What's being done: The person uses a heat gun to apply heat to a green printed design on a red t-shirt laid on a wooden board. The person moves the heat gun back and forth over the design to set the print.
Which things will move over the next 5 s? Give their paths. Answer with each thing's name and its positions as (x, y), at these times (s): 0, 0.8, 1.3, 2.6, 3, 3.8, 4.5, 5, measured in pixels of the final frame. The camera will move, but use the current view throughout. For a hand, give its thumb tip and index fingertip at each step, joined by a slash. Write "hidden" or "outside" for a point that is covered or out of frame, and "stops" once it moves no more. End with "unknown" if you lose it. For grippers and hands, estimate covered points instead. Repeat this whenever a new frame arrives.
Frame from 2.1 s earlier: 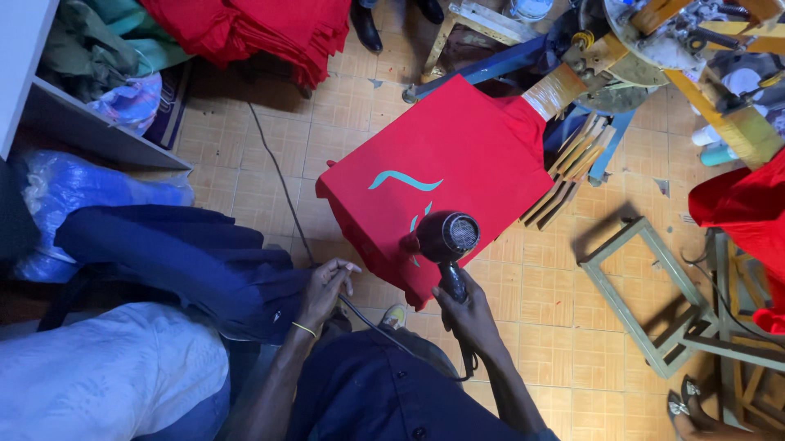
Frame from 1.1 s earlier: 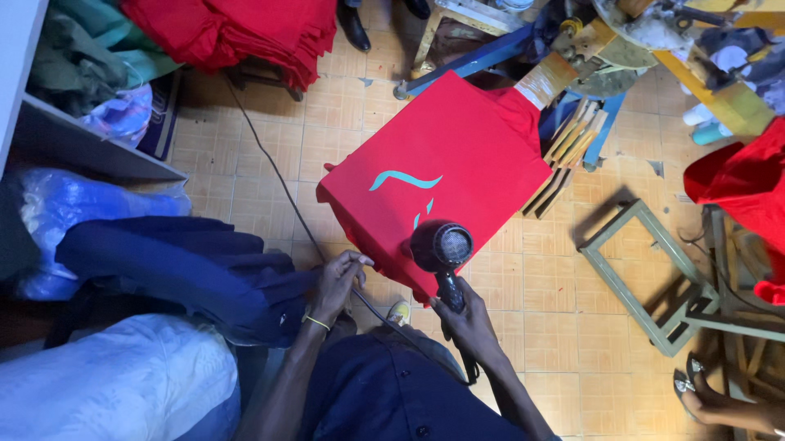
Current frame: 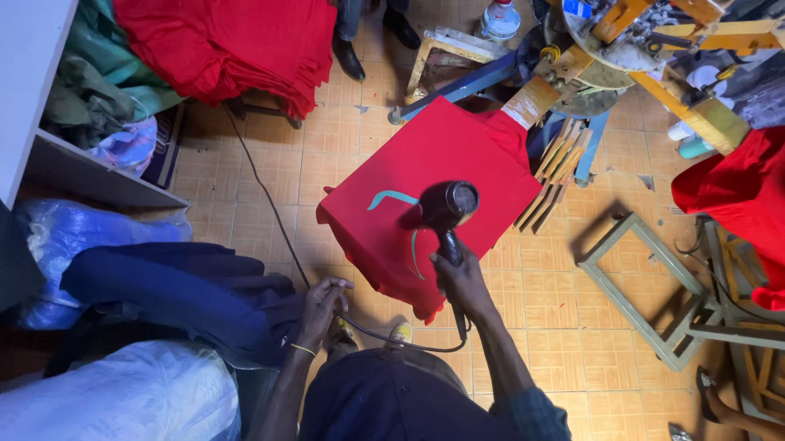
black hair dryer (heat gun) with cord: (446, 211) (476, 185) (443, 243) (403, 232) (388, 209) (378, 200) (467, 248) (490, 261)
left hand: (344, 283)/(353, 284) (334, 281)/(343, 283) (355, 274)/(363, 276) (340, 280)/(348, 280) (332, 284)/(342, 284) (334, 282)/(344, 284) (357, 283)/(366, 286) (372, 279)/(381, 284)
right hand: (430, 253)/(439, 256) (449, 225)/(458, 231) (431, 289)/(440, 287) (404, 280)/(414, 266) (385, 257)/(394, 248) (381, 248)/(388, 236) (449, 293)/(458, 290) (472, 304)/(479, 307)

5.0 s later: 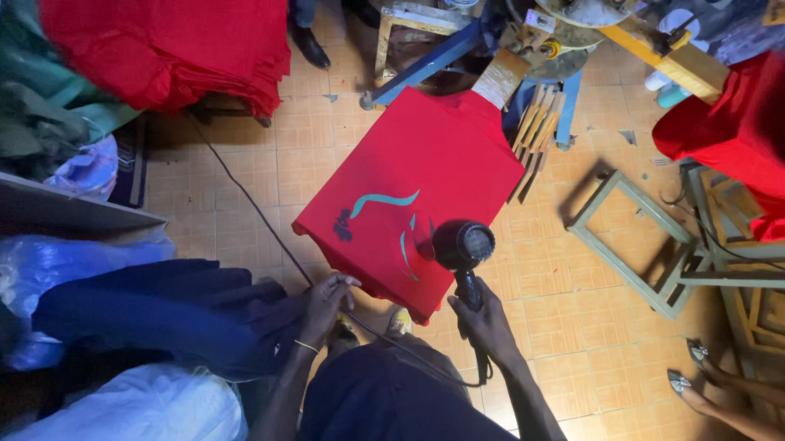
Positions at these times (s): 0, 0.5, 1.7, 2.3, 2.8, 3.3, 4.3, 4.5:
black hair dryer (heat gun) with cord: (462, 250) (459, 244) (436, 243) (431, 179) (365, 199) (412, 233) (393, 238) (371, 214)
left hand: (349, 281)/(358, 284) (346, 282)/(354, 286) (336, 287)/(344, 290) (315, 292)/(325, 291) (310, 288)/(322, 288) (327, 283)/(336, 286) (326, 286)/(336, 285) (317, 286)/(329, 285)
right hand: (448, 297)/(456, 298) (443, 290)/(450, 291) (425, 292)/(431, 288) (411, 223)/(425, 224) (355, 253)/(367, 242) (403, 282)/(413, 277) (386, 288)/(397, 282) (367, 265)/(377, 255)

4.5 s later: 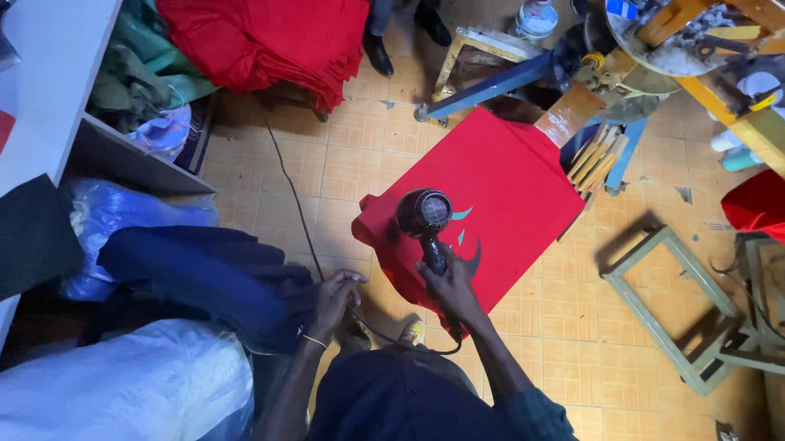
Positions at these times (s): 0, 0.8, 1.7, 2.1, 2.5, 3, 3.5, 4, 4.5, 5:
black hair dryer (heat gun) with cord: (424, 218) (418, 231) (494, 253) (489, 244) (517, 235) (487, 252) (491, 242) (447, 198) (428, 209) (504, 226)
left hand: (356, 277)/(367, 279) (358, 280)/(369, 281) (377, 279)/(386, 282) (371, 283)/(380, 287) (374, 280)/(381, 283) (374, 278)/(381, 281) (369, 282)/(378, 285) (353, 279)/(361, 281) (348, 278)/(357, 280) (363, 278)/(369, 280)
right hand: (411, 266)/(422, 259) (408, 282)/(420, 272) (470, 295)/(479, 300) (466, 289)/(475, 292) (492, 277)/(500, 283) (465, 295)/(473, 295) (465, 285)/(474, 287) (428, 241)/(438, 241) (413, 252)/(423, 251) (477, 265)/(485, 271)

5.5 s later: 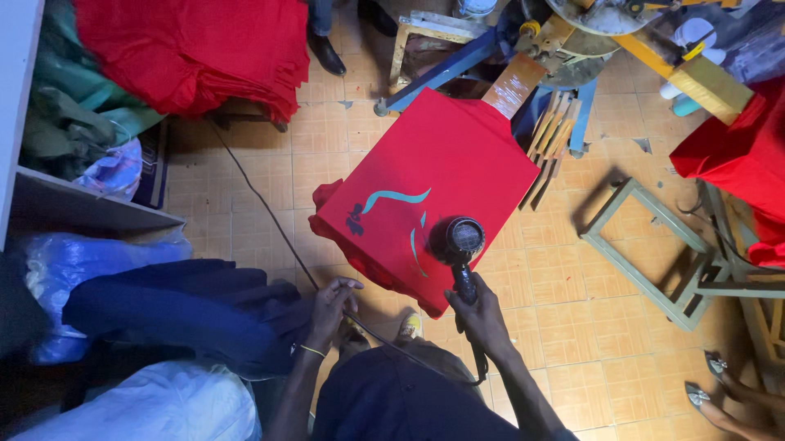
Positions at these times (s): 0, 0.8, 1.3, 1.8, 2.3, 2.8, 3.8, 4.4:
black hair dryer (heat gun) with cord: (457, 245) (464, 225) (368, 202) (376, 213) (460, 235) (473, 249) (479, 245) (478, 240)
left hand: (353, 283)/(362, 286) (348, 285)/(356, 287) (322, 293)/(333, 293) (319, 295)/(330, 295) (350, 284)/(359, 286) (365, 278)/(373, 282) (361, 279)/(370, 282) (354, 283)/(362, 285)
right hand: (444, 292)/(454, 292) (448, 272)/(458, 272) (372, 253)/(385, 239) (376, 262)/(387, 254) (445, 280)/(455, 280) (456, 294)/(465, 295) (462, 291)/(470, 295) (459, 284)/(469, 287)

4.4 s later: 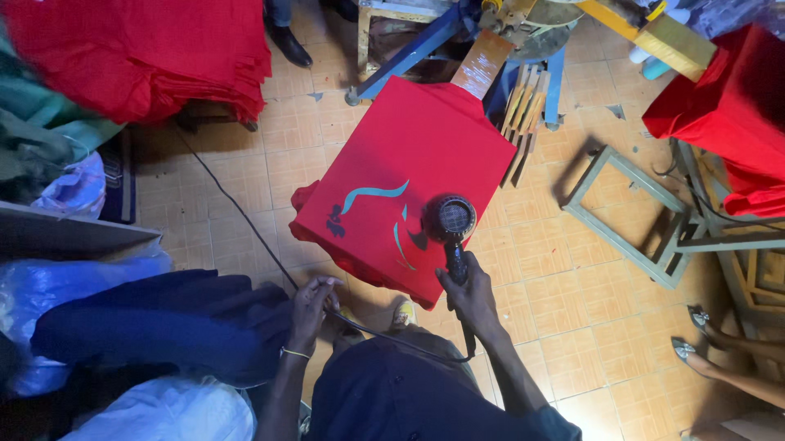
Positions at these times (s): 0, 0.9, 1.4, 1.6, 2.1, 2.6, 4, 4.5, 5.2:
black hair dryer (heat gun) with cord: (450, 224) (405, 220) (447, 251) (458, 262) (432, 223) (469, 244) (386, 230) (362, 225) (372, 225)
left hand: (332, 280)/(341, 281) (323, 281)/(332, 283) (344, 285)/(353, 290) (355, 277)/(362, 284) (336, 281)/(346, 283) (348, 272)/(355, 276) (297, 286)/(309, 289) (298, 281)/(310, 284) (308, 284)/(319, 283)
right hand: (435, 271)/(446, 272) (396, 269)/(405, 265) (429, 298)/(443, 298) (439, 306)/(450, 309) (432, 271)/(437, 264) (451, 293)/(456, 291) (385, 270)/(387, 257) (365, 263)/(371, 249) (372, 261)/(377, 253)

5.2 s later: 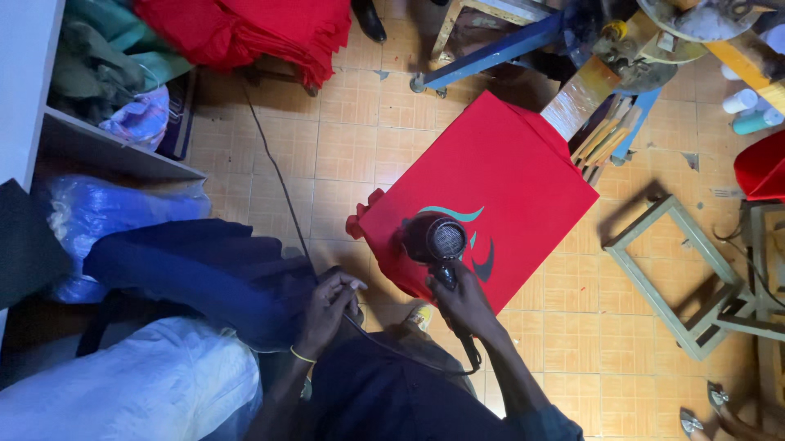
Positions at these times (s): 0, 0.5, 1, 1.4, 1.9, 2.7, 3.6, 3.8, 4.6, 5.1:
black hair dryer (heat gun) with cord: (435, 244) (468, 263) (521, 280) (493, 261) (467, 252) (480, 245) (496, 263) (486, 247) (389, 197) (472, 203)
left hand: (356, 284)/(367, 285) (374, 284)/(381, 288) (386, 285)/(394, 290) (380, 280)/(389, 284) (364, 283)/(373, 285) (369, 283)/(379, 287) (363, 288)/(370, 293) (357, 286)/(365, 293) (325, 287)/(335, 290) (348, 283)/(356, 288)
right hand: (427, 280)/(433, 273) (455, 298)/(460, 292) (496, 308)/(499, 302) (471, 294)/(478, 284) (453, 287)/(460, 278) (466, 278)/(474, 267) (476, 292)/(476, 287) (467, 278)/(473, 266) (383, 228)/(388, 211) (452, 235)/(460, 226)

